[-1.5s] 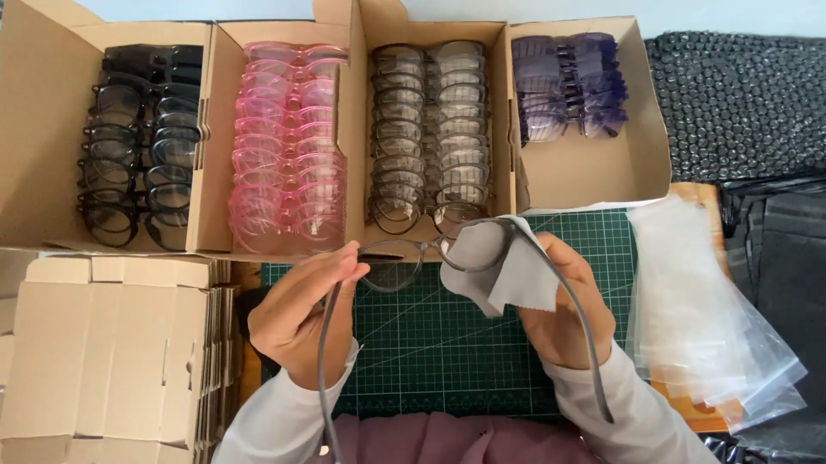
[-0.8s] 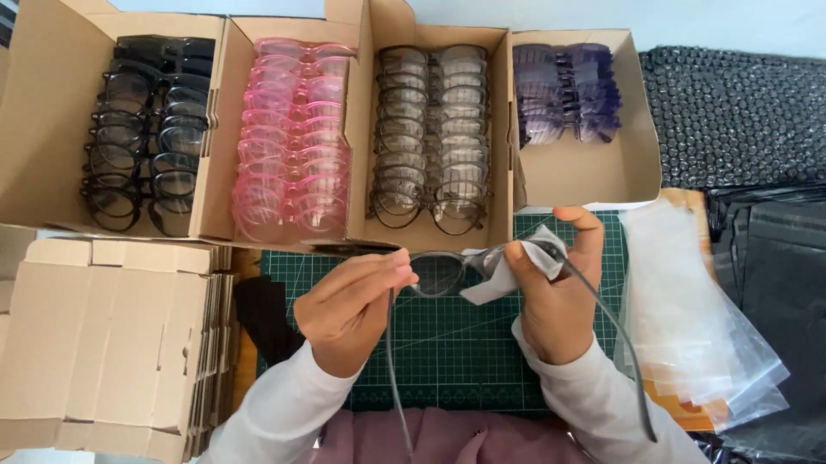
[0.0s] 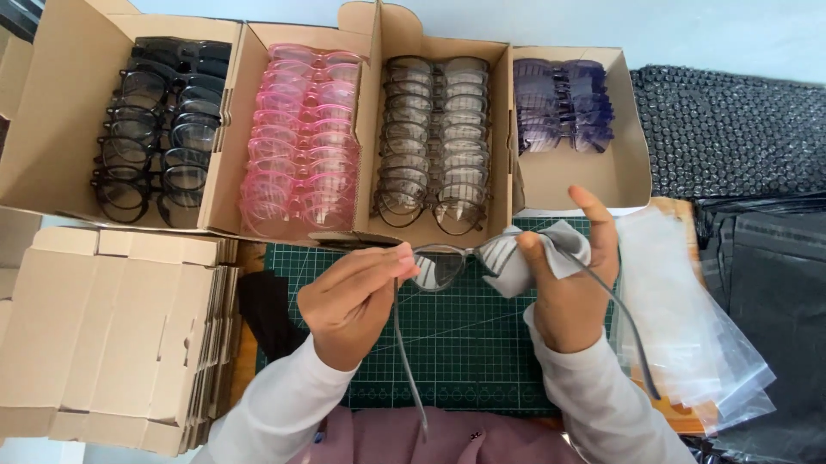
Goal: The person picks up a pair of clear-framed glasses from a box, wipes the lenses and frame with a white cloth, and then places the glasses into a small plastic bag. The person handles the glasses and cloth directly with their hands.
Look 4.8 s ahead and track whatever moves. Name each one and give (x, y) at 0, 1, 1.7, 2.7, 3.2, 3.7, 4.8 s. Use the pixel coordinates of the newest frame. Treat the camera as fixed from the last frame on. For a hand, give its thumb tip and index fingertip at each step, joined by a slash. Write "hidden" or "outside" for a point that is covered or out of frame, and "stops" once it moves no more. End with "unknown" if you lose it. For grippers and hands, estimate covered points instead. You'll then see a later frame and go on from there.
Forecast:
clear gray-framed glasses: (472, 253) (460, 244) (471, 251) (474, 252) (473, 251) (441, 227) (516, 249)
white cleaning cloth: (529, 259) (507, 263) (503, 253) (512, 255) (522, 251) (521, 246) (494, 278)
left hand: (412, 263)/(412, 262) (398, 258)/(401, 255) (415, 268)/(417, 271) (419, 268)/(422, 269) (421, 272)/(424, 273) (385, 253)/(385, 258) (463, 307)/(468, 302)
right hand: (504, 241)/(555, 189) (504, 251)/(515, 210) (489, 257)/(553, 203) (494, 251)/(539, 207) (516, 242)/(534, 216) (514, 244)/(523, 217) (472, 265)/(485, 227)

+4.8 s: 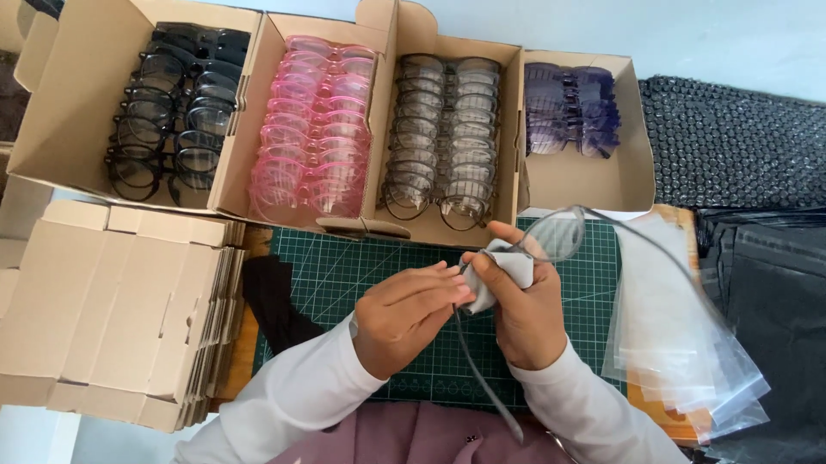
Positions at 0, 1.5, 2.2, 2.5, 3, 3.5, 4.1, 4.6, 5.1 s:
clear gray-framed glasses: (519, 245) (507, 243) (505, 245) (505, 244) (507, 244) (487, 228) (503, 241) stops
white cleaning cloth: (496, 273) (491, 272) (485, 270) (483, 268) (503, 266) (490, 257) (493, 266) (489, 270) (501, 271)
left hand: (465, 297)/(470, 292) (463, 309)/(471, 303) (458, 310)/(462, 301) (459, 309)/(463, 301) (466, 309)/(463, 303) (459, 306)/(452, 300) (467, 320)/(464, 314) (469, 322)/(469, 318) (465, 318)/(457, 311)
right hand: (474, 259)/(489, 224) (462, 269)/(508, 224) (462, 272)/(508, 220) (459, 273)/(505, 218) (477, 264)/(558, 263) (487, 263)/(505, 260) (502, 268)/(500, 274) (496, 268)/(508, 275) (520, 274)/(517, 284)

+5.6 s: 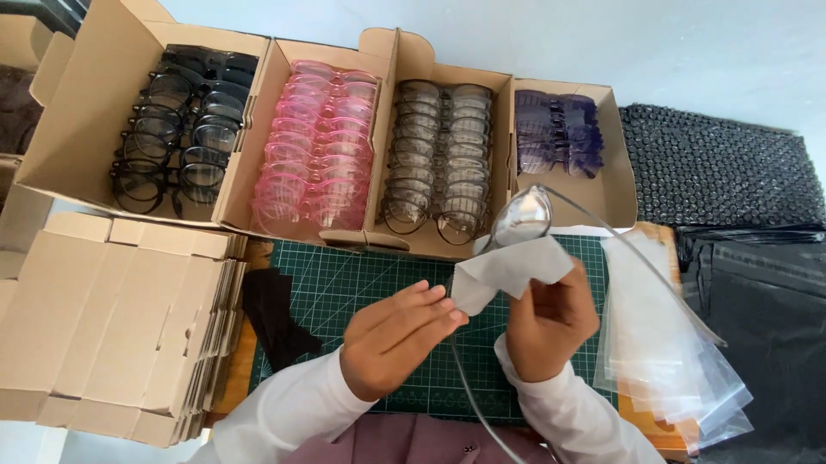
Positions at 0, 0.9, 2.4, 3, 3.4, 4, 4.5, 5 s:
clear gray-framed glasses: (494, 245) (507, 257) (498, 280) (495, 284) (508, 285) (487, 280) (489, 287) (494, 293)
white cleaning cloth: (506, 271) (495, 274) (544, 256) (552, 258) (587, 258) (532, 261) (596, 262) (629, 260)
left hand: (467, 319)/(461, 315) (450, 330)/(456, 327) (452, 335)/(457, 329) (440, 316)/(444, 315) (447, 308)/(454, 308) (428, 302)/(435, 294) (437, 314)/(439, 303) (449, 318)/(450, 304)
right hand: (516, 270)/(533, 262) (520, 256)/(522, 262) (553, 242)/(550, 259) (565, 250)/(565, 248) (611, 241)/(597, 243) (548, 252)/(554, 262) (612, 243)/(606, 245) (641, 253)/(647, 244)

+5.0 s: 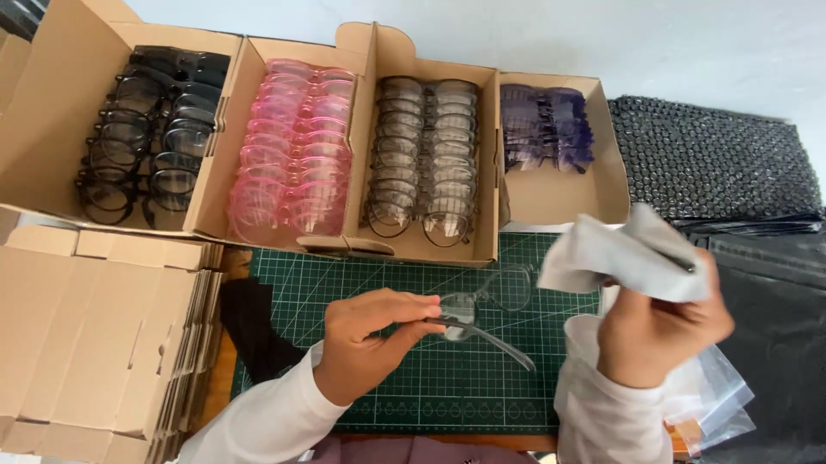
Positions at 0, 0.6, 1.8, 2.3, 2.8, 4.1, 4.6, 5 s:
clear gray-framed glasses: (484, 296) (457, 277) (469, 344) (440, 290) (477, 312) (480, 303) stops
white cleaning cloth: (625, 258) (442, 348) (602, 323) (545, 292) (527, 308) (523, 295) (529, 291) (521, 290)
left hand: (437, 324)/(437, 309) (438, 359)/(439, 332) (367, 292)/(385, 263) (342, 304)/(334, 275) (398, 321)/(388, 293) (398, 315)/(392, 290) stops
right hand: (637, 250)/(643, 240) (442, 337)/(443, 317) (602, 276)/(589, 302) (557, 298)/(519, 277) (523, 300)/(506, 249) (514, 312)/(516, 273) (528, 291)/(525, 287) (534, 299)/(543, 279)

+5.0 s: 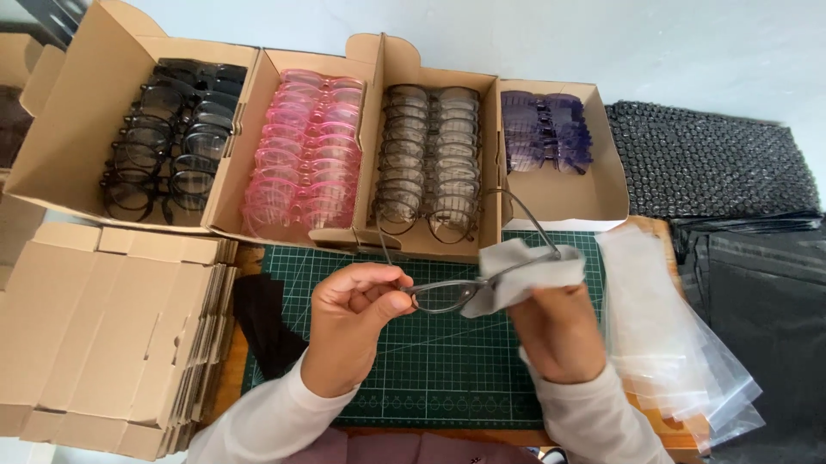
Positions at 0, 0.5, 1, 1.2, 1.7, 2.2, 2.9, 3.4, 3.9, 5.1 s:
clear gray-framed glasses: (483, 284) (484, 279) (484, 285) (491, 283) (483, 282) (462, 282) (505, 288) (526, 305) (533, 310) (524, 297)
white cleaning cloth: (521, 275) (526, 265) (526, 270) (533, 265) (524, 274) (516, 288) (464, 312) (477, 311) (480, 317) (488, 303)
left hand: (405, 298)/(398, 274) (403, 297)/(397, 273) (414, 299)/(406, 278) (414, 305)/(405, 281) (404, 297)/(400, 273) (372, 285)/(370, 264) (416, 310)/(407, 286) (438, 326)/(432, 302) (442, 335)/(432, 312) (435, 331)/(424, 308)
right hand: (534, 283)/(542, 264) (538, 270)/(527, 249) (517, 282)/(510, 255) (549, 265)/(525, 260) (521, 279)/(525, 266) (495, 301)/(487, 284) (466, 324)/(441, 296) (462, 329)/(457, 299) (464, 341)/(457, 303) (488, 319)/(489, 294)

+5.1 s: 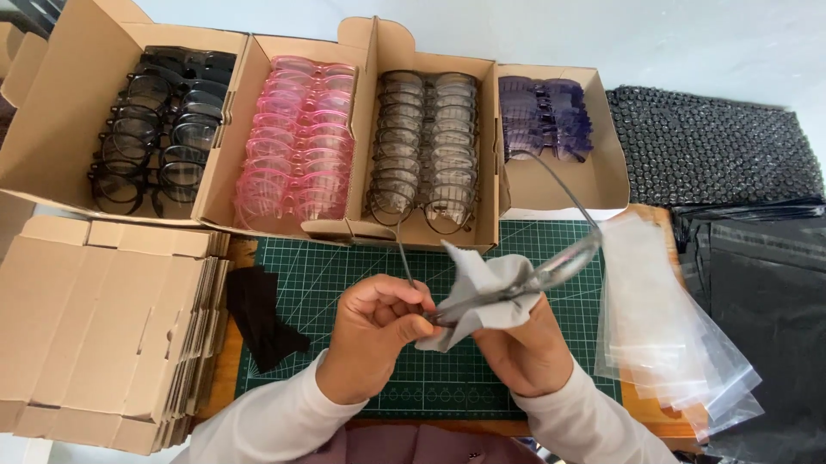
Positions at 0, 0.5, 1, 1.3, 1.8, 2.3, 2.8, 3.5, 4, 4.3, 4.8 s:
clear gray-framed glasses: (519, 289) (521, 299) (523, 295) (515, 287) (514, 289) (504, 282) (512, 289) (516, 287) (512, 291) (496, 294) (491, 297)
white cleaning cloth: (483, 295) (465, 310) (470, 308) (470, 300) (467, 304) (462, 302) (478, 301) (478, 300) (472, 303) (480, 297) (526, 277)
left hand: (428, 324)/(417, 300) (431, 326)/(418, 303) (441, 330)/(428, 308) (434, 323)/(420, 299) (435, 319)/(421, 297) (415, 307)/(407, 287) (428, 320)/(417, 299) (439, 327)/(425, 304) (432, 326)/(420, 302) (409, 317)/(399, 293) (401, 315)/(394, 292)
right hand: (482, 312)/(483, 286) (462, 329)/(459, 297) (457, 330)/(455, 303) (501, 295)/(464, 289) (446, 325)/(453, 296) (454, 319)/(439, 300) (479, 314)/(472, 276) (489, 299)/(469, 290) (485, 305)/(470, 292) (494, 308)/(502, 292) (560, 289)/(540, 250)

